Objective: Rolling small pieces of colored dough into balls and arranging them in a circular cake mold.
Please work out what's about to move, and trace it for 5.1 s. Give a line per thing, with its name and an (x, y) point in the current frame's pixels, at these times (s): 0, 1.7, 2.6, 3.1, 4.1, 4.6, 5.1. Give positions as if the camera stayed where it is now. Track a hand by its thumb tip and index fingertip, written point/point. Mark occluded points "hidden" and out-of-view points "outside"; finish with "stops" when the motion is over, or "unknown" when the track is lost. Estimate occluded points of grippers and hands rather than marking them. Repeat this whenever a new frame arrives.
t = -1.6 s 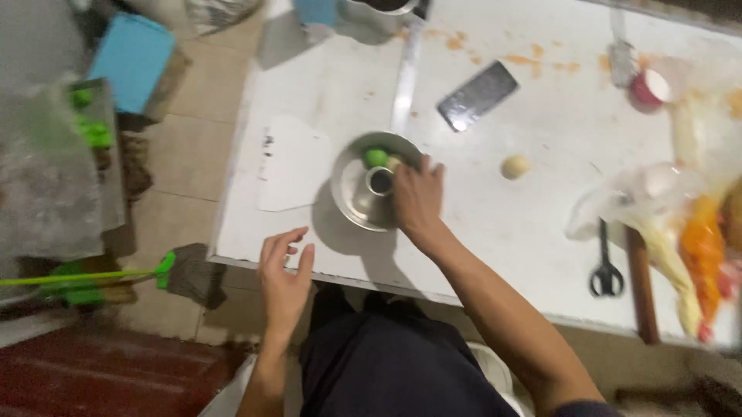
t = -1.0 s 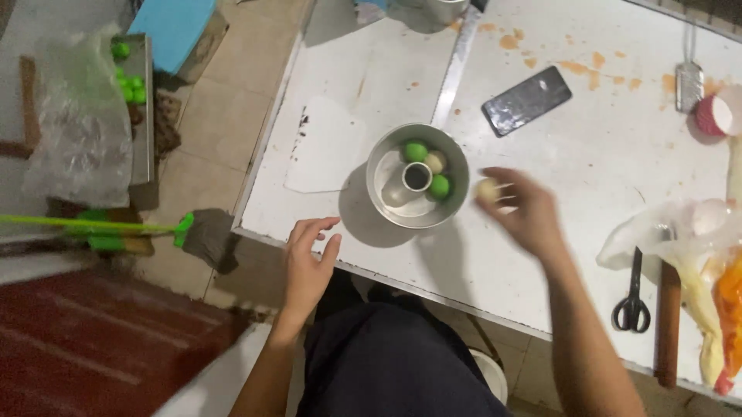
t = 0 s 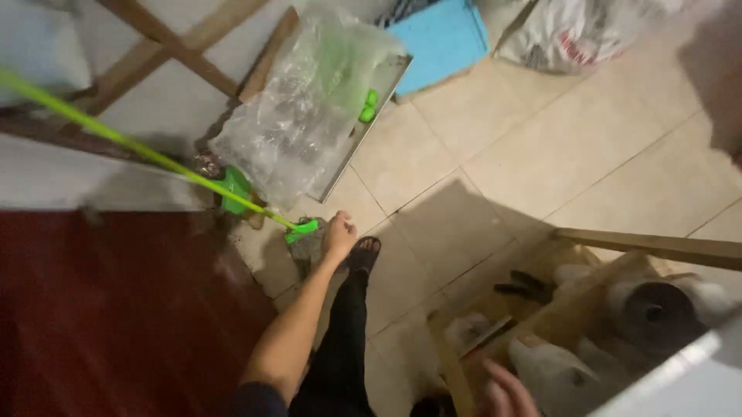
metal baking tray of green and brown dough: (315, 107) hidden outside outside outside stops
large clear plastic sheet: (301, 102) hidden outside outside outside stops

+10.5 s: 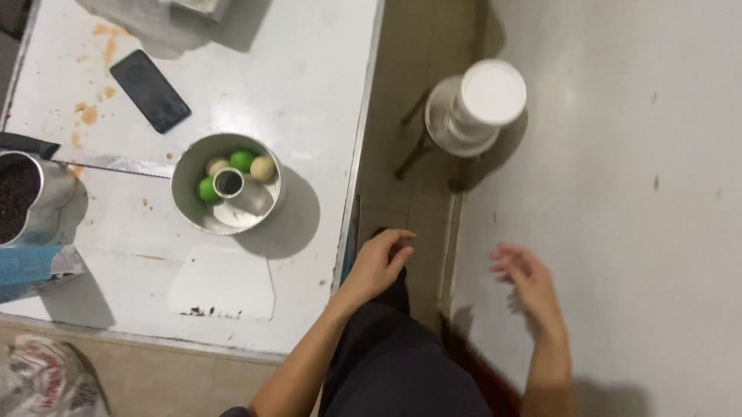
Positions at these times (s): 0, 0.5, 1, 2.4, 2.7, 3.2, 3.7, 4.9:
green dough ball: hidden hidden hidden (305, 64) (310, 89) (319, 125) hidden (327, 67)
green dough ball: hidden hidden hidden outside (318, 53) (333, 41) hidden (323, 36)
left hand: (411, 248)/(414, 236) (395, 129)/(395, 114) outside (315, 49)/(296, 50) (310, 78)/(306, 96) (326, 111)/(322, 115) (303, 89)/(297, 94) (336, 54)/(311, 58)
right hand: (505, 258)/(502, 247) (441, 84)/(436, 75) outside (344, 6)/outside (322, 76)/(310, 61) (330, 54)/(320, 44) (308, 69)/(303, 62) (335, 62)/(326, 64)

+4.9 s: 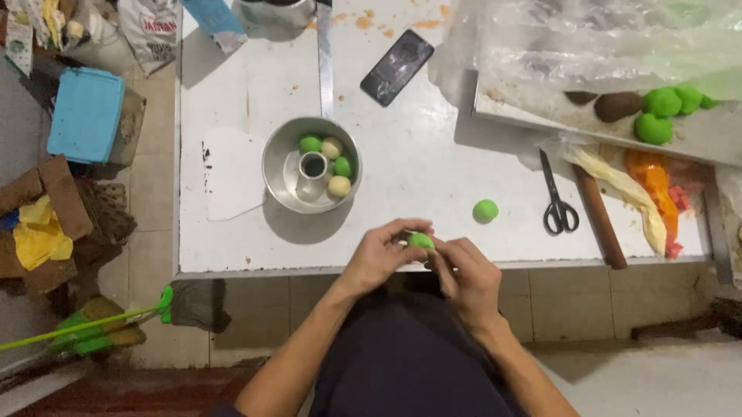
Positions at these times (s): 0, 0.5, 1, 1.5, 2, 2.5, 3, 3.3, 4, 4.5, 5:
green dough ball: (421, 242) (403, 248) (405, 266) (380, 274) (321, 197) hidden hidden hidden (323, 195) stops
cream dough ball: hidden hidden hidden hidden hidden hidden outside (694, 245) (435, 218) (395, 223) hidden
cream dough ball: hidden hidden hidden hidden hidden outside outside outside (473, 224) (438, 220) (431, 205)
left hand: (431, 252)/(430, 223) (411, 260)/(417, 228) (402, 257)/(428, 252) (390, 285)/(392, 253) (328, 199)/(307, 197) (399, 176)/(393, 171) (734, 279)/(729, 266) outside/(734, 266) (435, 226)/(428, 210) (405, 224)/(396, 209) (398, 212)/(391, 207)
right hand: (427, 250)/(423, 242) (419, 261)/(416, 247) (417, 276)/(411, 258) (404, 270)/(388, 266) (485, 247)/(489, 218) outside outside outside (471, 233)/(479, 214) (431, 225)/(443, 207) (410, 205)/(421, 199)

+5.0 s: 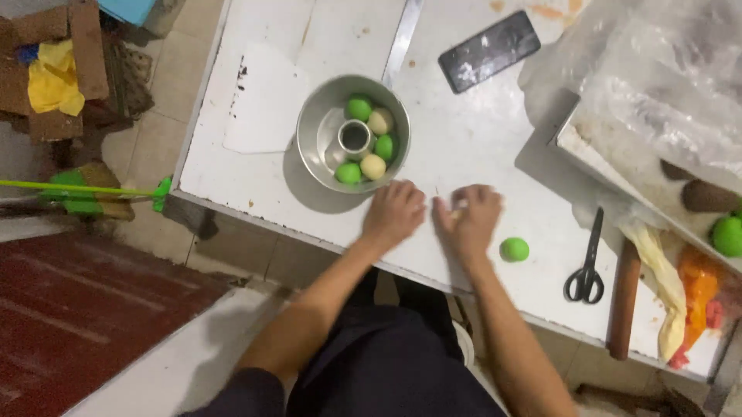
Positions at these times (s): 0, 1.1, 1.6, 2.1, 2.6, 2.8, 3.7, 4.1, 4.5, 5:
green dough ball: (514, 249) (514, 249) (514, 249) (514, 249) (514, 249) (514, 249) (514, 249) (514, 249) (514, 249) (518, 232)
cream dough ball: hidden hidden (397, 234) (411, 273) (394, 285) (395, 284) (371, 269) (334, 116) (337, 108) (341, 99)
cream dough ball: (457, 213) hidden hidden (455, 232) (455, 232) (455, 232) (455, 232) (455, 232) (455, 232) (462, 226)
left hand: (421, 209)/(416, 201) (416, 231)/(416, 223) (402, 239)/(404, 222) (417, 296)/(425, 256) (397, 301)/(413, 257) (388, 310)/(411, 254) (383, 295)/(390, 258) (321, 132)/(335, 105) (340, 105)/(345, 102) (455, 241)/(456, 213)
right hand: (436, 205)/(449, 204) (438, 222)/(443, 217) (429, 252)/(440, 226) (414, 285)/(421, 280) (403, 304)/(404, 283) (409, 292)/(406, 282) (392, 290)/(386, 283) (459, 272)/(476, 237) (536, 280)/(556, 258) (524, 251)/(516, 222)

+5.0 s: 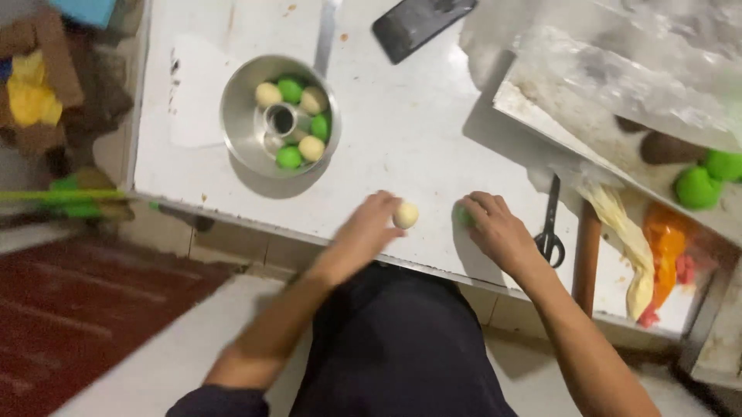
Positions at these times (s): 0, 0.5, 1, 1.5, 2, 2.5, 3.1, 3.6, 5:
green dough ball: (466, 215) (436, 221) (244, 122) (251, 121) (258, 121) (258, 121) (258, 121) (258, 121) hidden
cream dough ball: (405, 214) (385, 275) (175, 156) (175, 150) (208, 179) (208, 192) (211, 201) (275, 151) hidden
left hand: (398, 230)/(398, 203) (385, 287)/(397, 262) (187, 171)/(171, 131) (166, 155)/(174, 124) (216, 193)/(226, 168) (214, 199)/(236, 184) (198, 210)/(230, 189) (271, 160)/(271, 132) unknown
right hand: (472, 235)/(462, 206) (433, 235)/(427, 216) (254, 132)/(223, 76) (253, 123)/(244, 117) (215, 190)/(199, 178) (215, 221)/(217, 182) (221, 214)/(215, 205) (320, 196)/(333, 172) (557, 295)/(554, 276)

